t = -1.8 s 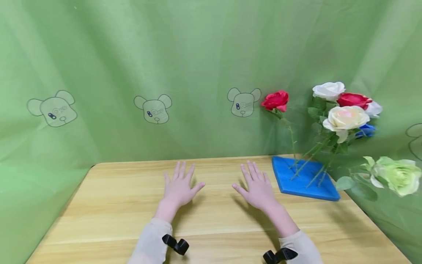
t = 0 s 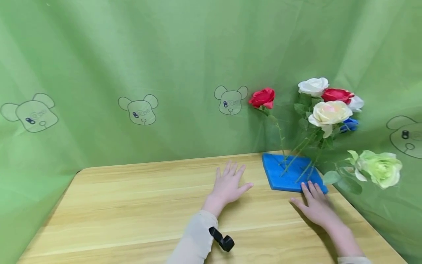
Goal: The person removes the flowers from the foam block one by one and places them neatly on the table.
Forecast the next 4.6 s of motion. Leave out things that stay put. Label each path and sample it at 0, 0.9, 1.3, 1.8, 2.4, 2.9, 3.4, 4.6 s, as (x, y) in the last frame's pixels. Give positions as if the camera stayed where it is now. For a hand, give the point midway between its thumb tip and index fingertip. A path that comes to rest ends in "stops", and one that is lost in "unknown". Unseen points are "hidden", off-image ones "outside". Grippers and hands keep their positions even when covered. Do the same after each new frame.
pale green rose: (380, 169) (380, 169) (380, 169) (379, 164) (334, 126) (299, 132) (273, 129) (246, 116)
left hand: (259, 173) (306, 171) (327, 167) (337, 161) (328, 147) (317, 146) (306, 153) (263, 165)
right hand: (305, 189) (315, 191) stops

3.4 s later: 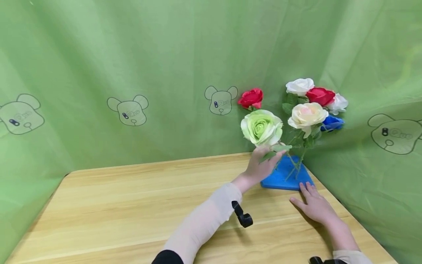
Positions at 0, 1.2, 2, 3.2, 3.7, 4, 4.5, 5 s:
pale green rose: (262, 128) (236, 116) (178, 124) (120, 138) (92, 141) (80, 144) (75, 155) (75, 167)
left hand: (293, 151) (253, 163) (202, 171) (143, 185) (115, 187) (100, 190) (85, 196) (84, 203)

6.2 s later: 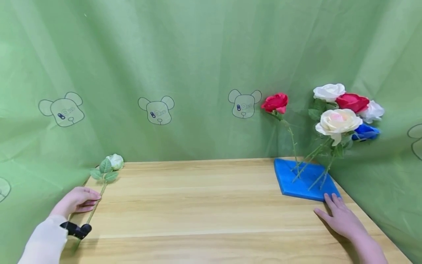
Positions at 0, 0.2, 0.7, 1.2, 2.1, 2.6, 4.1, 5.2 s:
left hand: (113, 196) (114, 196) (113, 190) (135, 178) (188, 158) (221, 151) (285, 165) (310, 175)

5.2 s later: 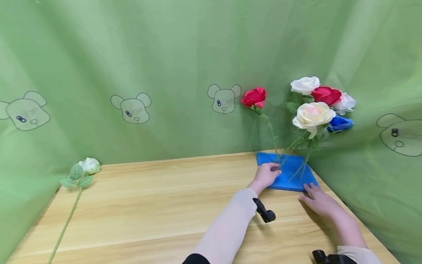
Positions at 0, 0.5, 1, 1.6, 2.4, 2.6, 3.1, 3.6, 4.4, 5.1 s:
red rose: (326, 95) (329, 97) (322, 94) (324, 87) (298, 72) (290, 69) (278, 71) (266, 79) (208, 92) (172, 102)
left hand: (290, 167) (288, 168) (288, 169) (287, 163) (281, 163) (278, 163) (267, 170) (256, 181) (211, 193) (179, 205)

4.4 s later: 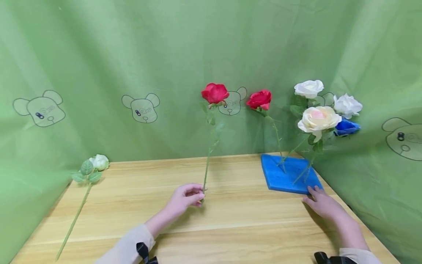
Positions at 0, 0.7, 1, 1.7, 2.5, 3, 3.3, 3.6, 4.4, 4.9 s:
red rose: (215, 93) (180, 103) (169, 108) (131, 118) (117, 138) (117, 148) (117, 156) (118, 158) (125, 159) (125, 159)
left hand: (216, 192) (184, 202) (173, 206) (142, 216) (116, 222) (114, 225) (112, 226) (108, 226) (96, 225) (98, 218)

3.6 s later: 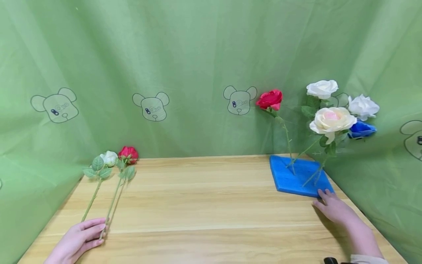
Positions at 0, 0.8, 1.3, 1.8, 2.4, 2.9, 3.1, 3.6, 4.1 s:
left hand: (117, 222) (106, 220) (108, 213) (123, 199) (161, 181) (194, 169) (207, 164) (239, 158) (262, 158)

